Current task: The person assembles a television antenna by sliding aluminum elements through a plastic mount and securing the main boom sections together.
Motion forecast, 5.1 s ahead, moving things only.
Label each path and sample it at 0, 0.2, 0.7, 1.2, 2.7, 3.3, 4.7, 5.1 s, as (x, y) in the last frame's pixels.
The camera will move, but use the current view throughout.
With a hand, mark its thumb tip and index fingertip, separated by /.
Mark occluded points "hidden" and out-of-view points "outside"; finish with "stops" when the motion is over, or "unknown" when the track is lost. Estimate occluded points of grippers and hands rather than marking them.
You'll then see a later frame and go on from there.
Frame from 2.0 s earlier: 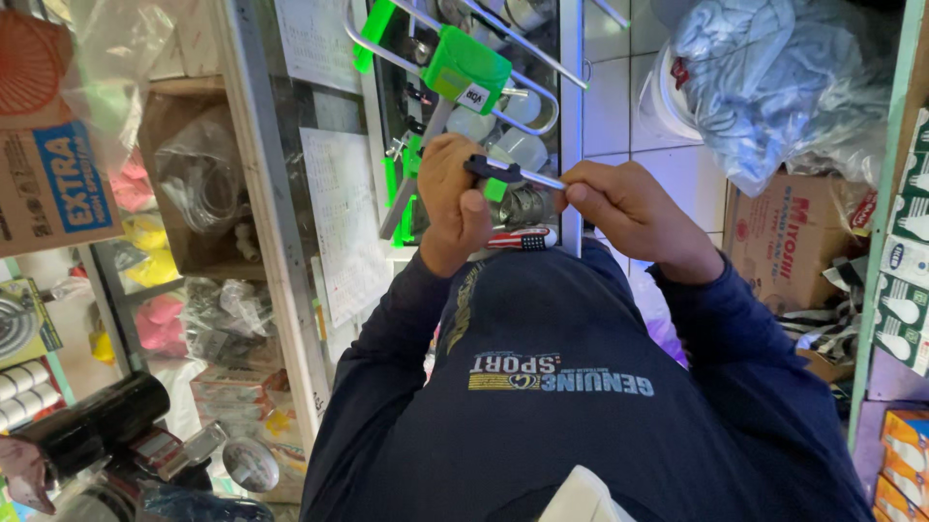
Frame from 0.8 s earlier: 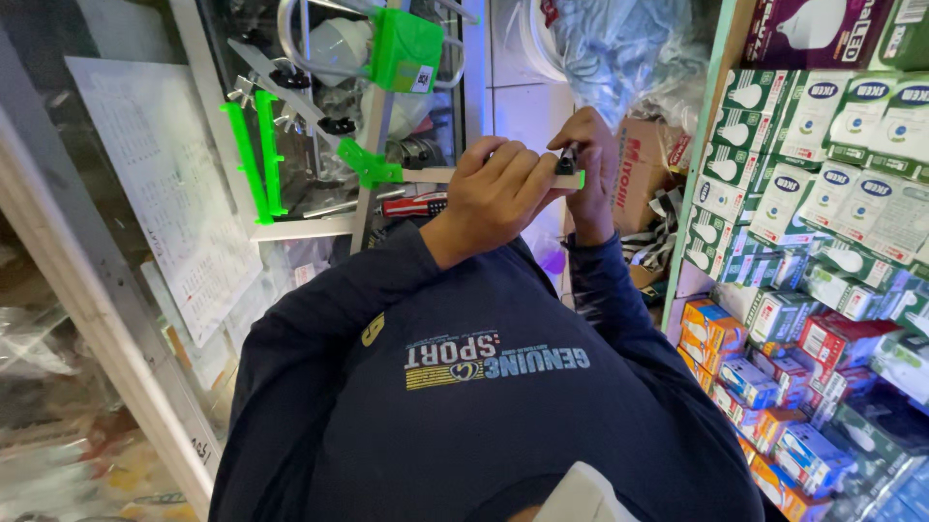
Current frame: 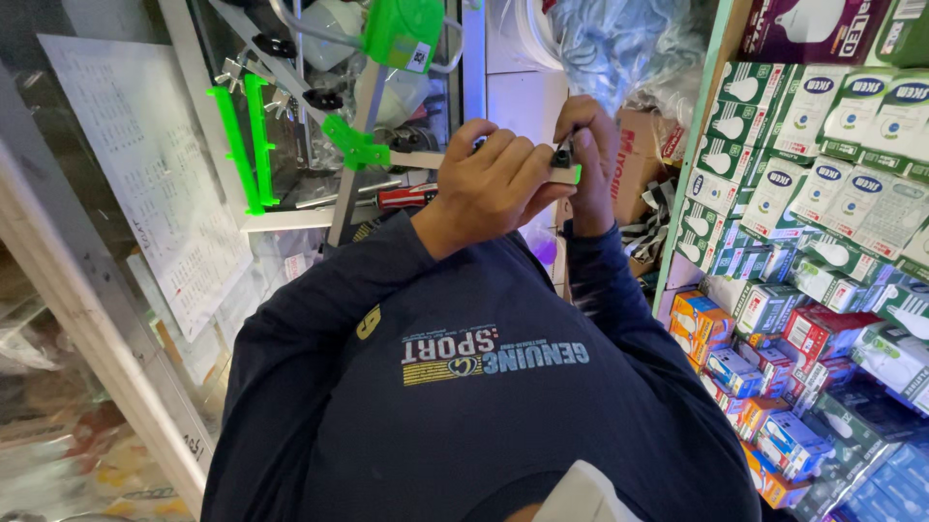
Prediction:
TV antenna with green plastic housing: (402, 35) (380, 24) outside outside outside outside outside outside
thin aluminum element rod: (568, 142) (545, 136) (469, 114) (445, 108) (403, 155) (400, 155) (362, 177) (370, 164)
left hand: (575, 185)/(547, 150) (560, 179)/(521, 148) (471, 113)/(399, 85) (452, 85)/(366, 48) (324, 183)/(307, 115) (360, 198)/(321, 131) (293, 227)/(284, 135) (297, 187)/(290, 139)
right hand: (577, 132)/(563, 136) (538, 152)/(537, 138) (478, 139)/(450, 132) (467, 148)/(431, 111) (429, 193)/(414, 145) (441, 187)/(413, 144) (402, 202)/(368, 190) (413, 182)/(376, 200)

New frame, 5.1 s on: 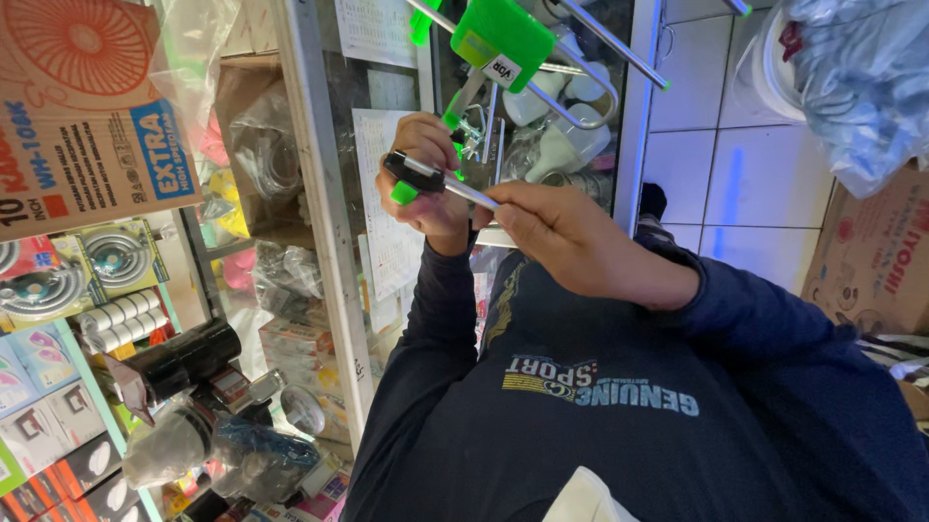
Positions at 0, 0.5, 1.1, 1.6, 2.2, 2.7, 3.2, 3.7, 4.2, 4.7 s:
TV antenna with green plastic housing: (502, 41) (502, 40) (500, 43) (477, 88) (441, 155) (459, 145) (453, 141) (460, 147) (478, 133) (493, 118)
thin aluminum element rod: (476, 196) (475, 195) (469, 196) (468, 246) (531, 243) (601, 216) hidden hidden hidden (592, 220)
left hand: (413, 204)/(435, 174) (413, 214)/(439, 169) (398, 221)/(429, 170) (405, 259)/(435, 212) (489, 258)/(499, 232) (577, 238)/(559, 208) (584, 244)/(571, 200) (593, 240)/(578, 209) (601, 239)/(580, 213) (600, 255)/(573, 217)
right hand: (503, 212)/(479, 222) (512, 234)/(503, 198) (504, 204)/(476, 235) (489, 268)/(473, 249) (558, 253)/(535, 235) (612, 220)/(592, 207) (582, 229)/(573, 210) (570, 237)/(576, 214) (581, 232)/(594, 215) (591, 198)/(586, 175)

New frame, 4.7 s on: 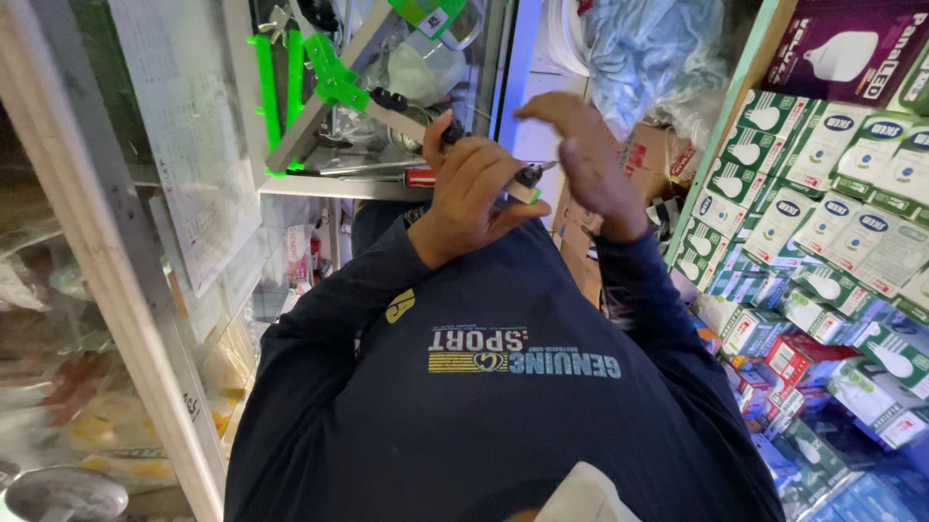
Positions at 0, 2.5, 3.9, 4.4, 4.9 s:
TV antenna with green plastic housing: (414, 17) (468, 14) hidden outside outside
thin aluminum element rod: (549, 167) hidden hidden outside outside
left hand: (549, 206)/(520, 163) outside unknown

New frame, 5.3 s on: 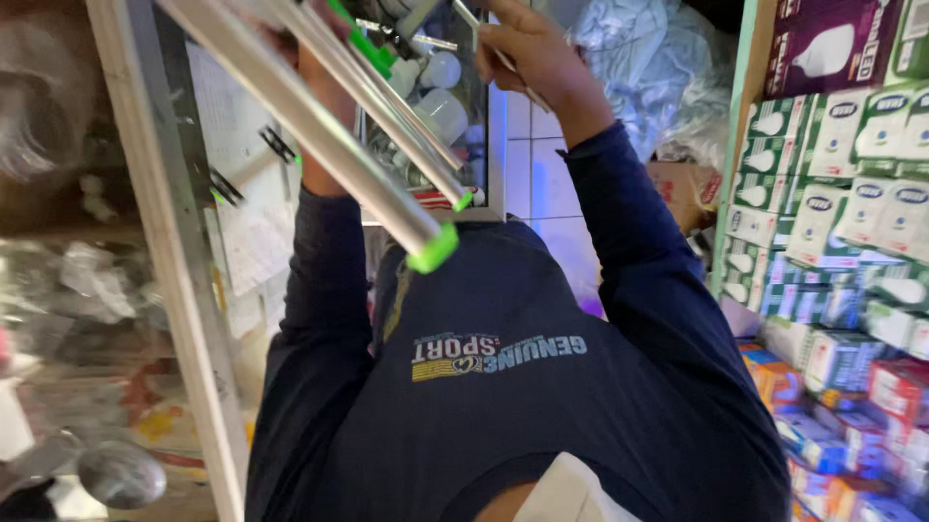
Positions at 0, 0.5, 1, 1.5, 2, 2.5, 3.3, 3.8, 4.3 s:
TV antenna with green plastic housing: (363, 58) (341, 20) (405, 73) (453, 67) (511, 91) (494, 82) (418, 53) (415, 43) (423, 56)
thin aluminum element rod: (504, 59) outside (520, 45) (575, 172) (576, 185) (543, 148) (458, 29) (424, 44) (440, 59)
left hand: outside outside (319, 4)/outside outside outside/(527, 6) (352, 108)/(360, 109) (375, 80)/(376, 60) (347, 80)/(376, 66) (365, 90)/(399, 114)
right hand: (482, 41)/outside outside (487, 59)/(491, 50) (534, 147)/(547, 142) (540, 158)/(555, 152) (506, 140)/(530, 119) (498, 70)/(486, 22) (471, 75)/(449, 32) (512, 83)/(478, 49)

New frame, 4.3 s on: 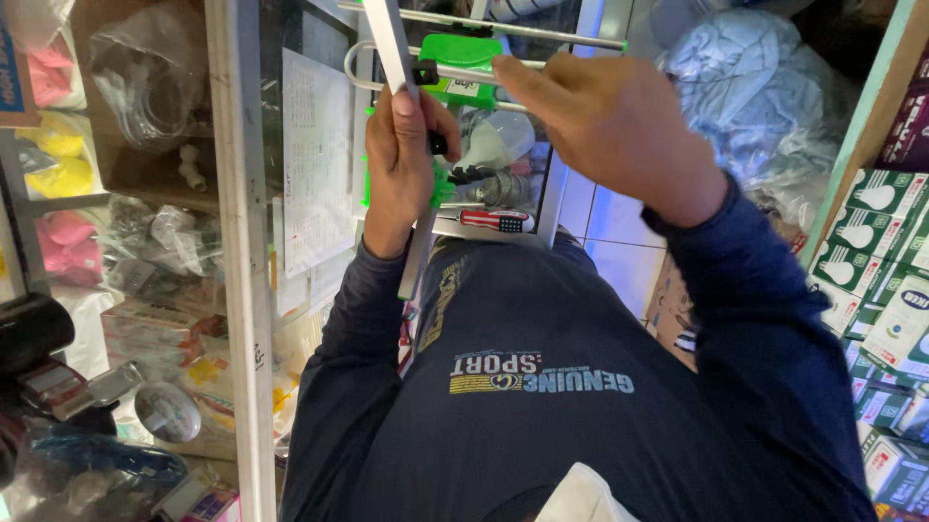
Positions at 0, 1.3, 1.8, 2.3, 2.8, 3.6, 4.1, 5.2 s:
TV antenna with green plastic housing: (459, 70) (440, 85) (438, 91) (448, 97) (436, 104) (442, 106) (432, 108) (428, 103)
thin aluminum element rod: (472, 75) (510, 92) (551, 93) (592, 100) (584, 101) (581, 103) (580, 105) (556, 84)
left hand: (398, 94)/(429, 119) (463, 122)/(469, 127) (508, 130)/(496, 123) (542, 143)/(519, 120) (522, 151)/(517, 136) (529, 156)/(530, 151) (504, 154)/(530, 136) (489, 149)/(500, 155)
right hand: (538, 107)/(508, 72) (539, 112)/(546, 101) (568, 108)/(563, 84) (605, 109)/(595, 108) (579, 104)/(594, 93) (573, 98)/(590, 91) (583, 93)/(590, 96) (560, 94)/(596, 115)

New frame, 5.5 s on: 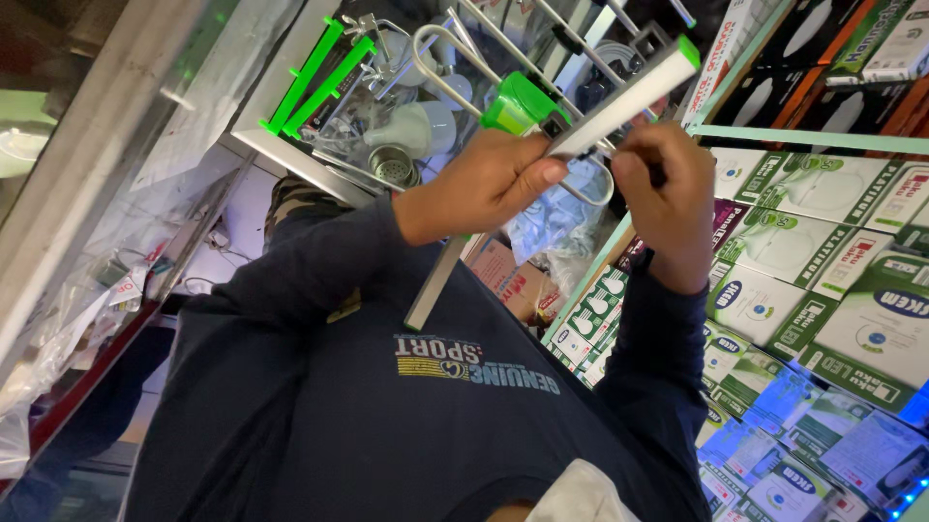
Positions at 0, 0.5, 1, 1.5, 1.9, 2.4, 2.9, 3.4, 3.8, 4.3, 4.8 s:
TV antenna with green plastic housing: (523, 109) (518, 105) (534, 117) (542, 116) (552, 123) (550, 129) (532, 125) (525, 126) (517, 130) stops
thin aluminum element rod: (607, 148) (607, 164) (639, 180) (584, 176) (581, 178) (584, 182) (593, 186) (600, 198) stops
left hand: (561, 169)/(538, 178) (574, 174)/(549, 162) (586, 205)/(568, 177) (550, 169)/(521, 168) (539, 162)/(514, 178) (544, 181)/(516, 194) (549, 198)/(521, 191) (569, 211)/(546, 189) (576, 218)/(559, 193) (573, 221)/(550, 196) (575, 216)/(554, 189)
right hand: (619, 155)/(620, 159) (617, 172)/(613, 175) (644, 197)/(642, 183) (597, 205)/(603, 193) (592, 210)/(607, 190) (602, 208)/(610, 194) (615, 201)/(619, 195) (608, 211)/(614, 201) (606, 200)/(599, 196) (618, 208)/(610, 198) (614, 203)/(604, 200)

